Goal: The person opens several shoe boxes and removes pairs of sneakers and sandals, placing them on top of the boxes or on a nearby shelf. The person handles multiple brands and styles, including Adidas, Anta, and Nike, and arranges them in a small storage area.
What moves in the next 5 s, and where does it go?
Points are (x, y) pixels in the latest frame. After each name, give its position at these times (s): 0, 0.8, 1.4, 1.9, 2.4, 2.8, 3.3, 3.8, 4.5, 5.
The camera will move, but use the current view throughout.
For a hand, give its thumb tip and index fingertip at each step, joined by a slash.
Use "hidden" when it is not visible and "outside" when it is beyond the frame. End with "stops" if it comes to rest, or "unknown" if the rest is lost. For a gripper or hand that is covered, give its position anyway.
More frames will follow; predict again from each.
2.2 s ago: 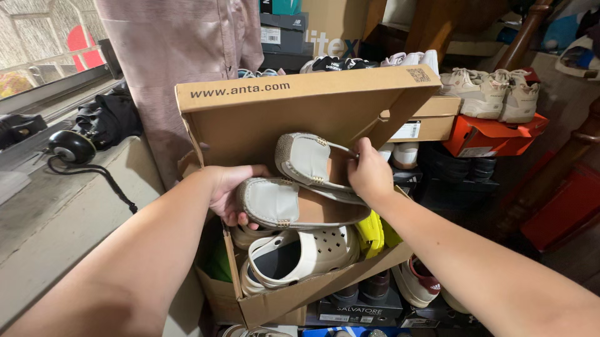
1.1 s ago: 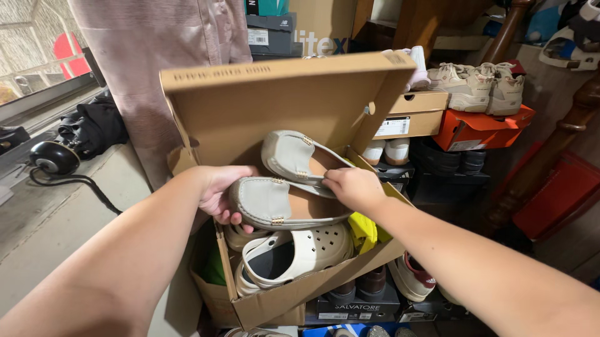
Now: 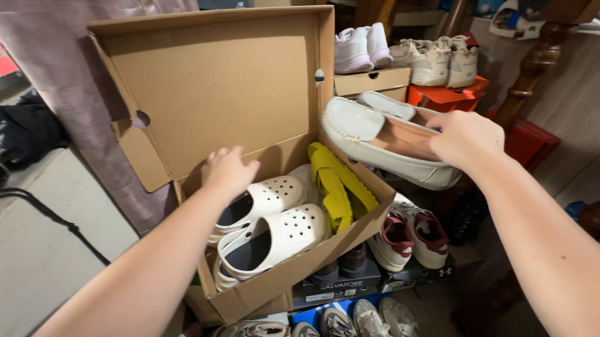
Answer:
pair of gray loafers: (394, 140) (415, 198) (395, 207) (397, 209) (411, 215) stops
pair of white clogs: (267, 225) (267, 225) (267, 225) (267, 225) (267, 225) (267, 225) (257, 217) (247, 213) (297, 143) (395, 94)
left hand: (257, 164)/(240, 149) (277, 177)/(267, 154) (268, 187)/(256, 170) (254, 192)/(247, 178) (212, 198)/(218, 187) (195, 199)/(203, 180) (179, 185)/(171, 161) (185, 183)/(170, 154) (200, 184)/(208, 200) (186, 216)/(190, 214)
right hand: (434, 144)/(427, 130) (434, 199)/(435, 198) (402, 211)/(407, 210) (394, 206)/(399, 205) (341, 155)/(340, 151) (219, 227)/(225, 206) (198, 234)/(227, 238) (219, 202)/(226, 205) (293, 85)/(277, 113) (403, 29)/(391, 56)

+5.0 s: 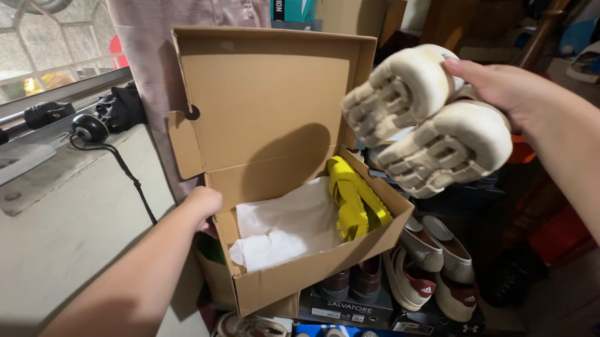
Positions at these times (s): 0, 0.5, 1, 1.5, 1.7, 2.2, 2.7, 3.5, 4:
brown Anta shoe box: (286, 183) (301, 222) (292, 226) (293, 227) (300, 225) (311, 221) (336, 194) (336, 206) (353, 181)
pair of white clogs: (429, 122) (450, 162) (449, 219) (443, 229) (445, 228) (451, 232) (431, 240) stops
left hand: (220, 202)/(223, 201) (210, 207)/(216, 214) (197, 218)/(203, 221) (195, 222)/(200, 223) (201, 221)/(199, 217) (210, 202)/(192, 161) (273, 175)/(264, 152) (307, 105)/(308, 88) (332, 80)/(297, 72)
right hand: (447, 60)/(434, 85) (457, 140)/(456, 147) (438, 222)/(443, 210) (441, 232)/(438, 216) (439, 234)/(432, 211) (422, 238)/(414, 214) (403, 240)/(399, 211) (409, 203)/(398, 201) (419, 175)/(417, 180)

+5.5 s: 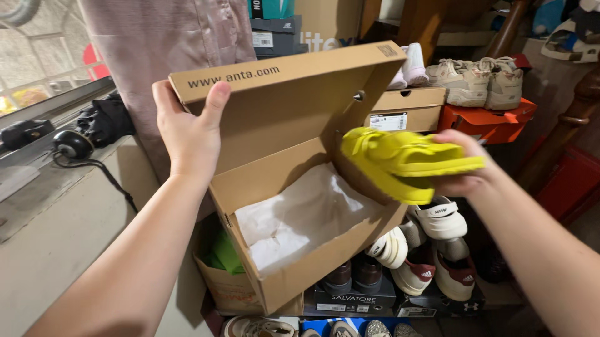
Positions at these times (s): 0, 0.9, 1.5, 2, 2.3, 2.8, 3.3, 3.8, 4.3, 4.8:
brown Anta shoe box: (295, 183) (369, 211) (339, 237) (303, 272) (296, 285) (301, 321) outside outside outside outside
pair of yellow slides: (408, 162) (409, 195) (409, 205) (409, 205) (409, 205) (409, 205) (409, 205) (409, 205) (409, 205) hidden
left hand: (227, 84)/(192, 85) (315, 153)/(246, 148) (357, 284)/(313, 258) outside outside outside outside outside outside outside
right hand: (438, 136)/(407, 144) (418, 171)/(410, 179) (386, 235)/(356, 253) (360, 271)/(323, 268) (358, 294)/(329, 288) outside/(340, 328) outside outside outside outside

